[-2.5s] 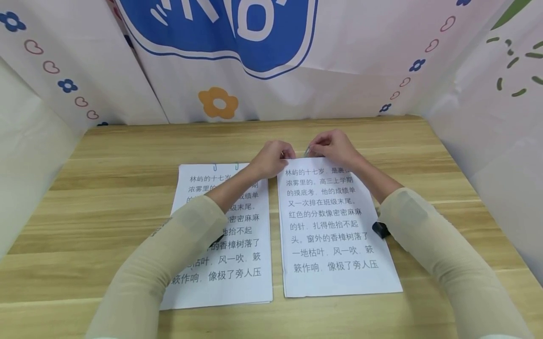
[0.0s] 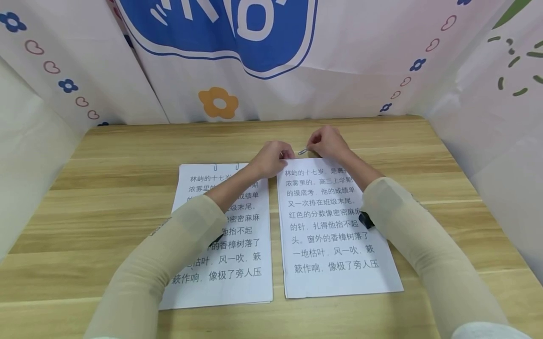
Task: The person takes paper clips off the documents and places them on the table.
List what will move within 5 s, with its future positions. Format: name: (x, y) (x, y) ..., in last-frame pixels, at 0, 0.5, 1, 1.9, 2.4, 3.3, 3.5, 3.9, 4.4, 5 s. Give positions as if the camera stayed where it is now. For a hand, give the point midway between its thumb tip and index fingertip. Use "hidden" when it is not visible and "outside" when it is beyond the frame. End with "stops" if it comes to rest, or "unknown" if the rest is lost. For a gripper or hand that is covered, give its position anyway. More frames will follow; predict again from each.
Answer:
left hand: (281, 162) (282, 162) (278, 159) (246, 166) (223, 168) (190, 169) stops
right hand: (300, 147) (304, 146) (304, 149) (282, 162) (265, 164) (252, 167) (250, 168) (249, 169) (250, 170) (253, 164)

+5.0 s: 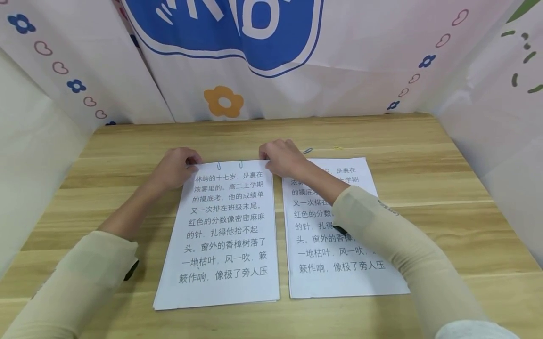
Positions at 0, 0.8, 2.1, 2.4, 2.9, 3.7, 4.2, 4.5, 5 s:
left hand: (191, 166) (192, 164) (194, 162) (194, 164) (194, 163) (206, 160) (221, 158) (231, 160) (234, 160)

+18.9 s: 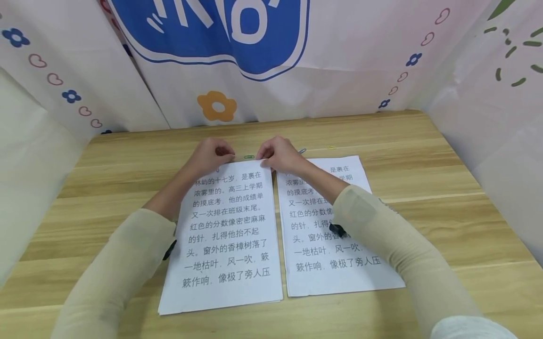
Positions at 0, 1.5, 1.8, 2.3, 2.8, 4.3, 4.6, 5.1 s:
left hand: (226, 156) (210, 164) stops

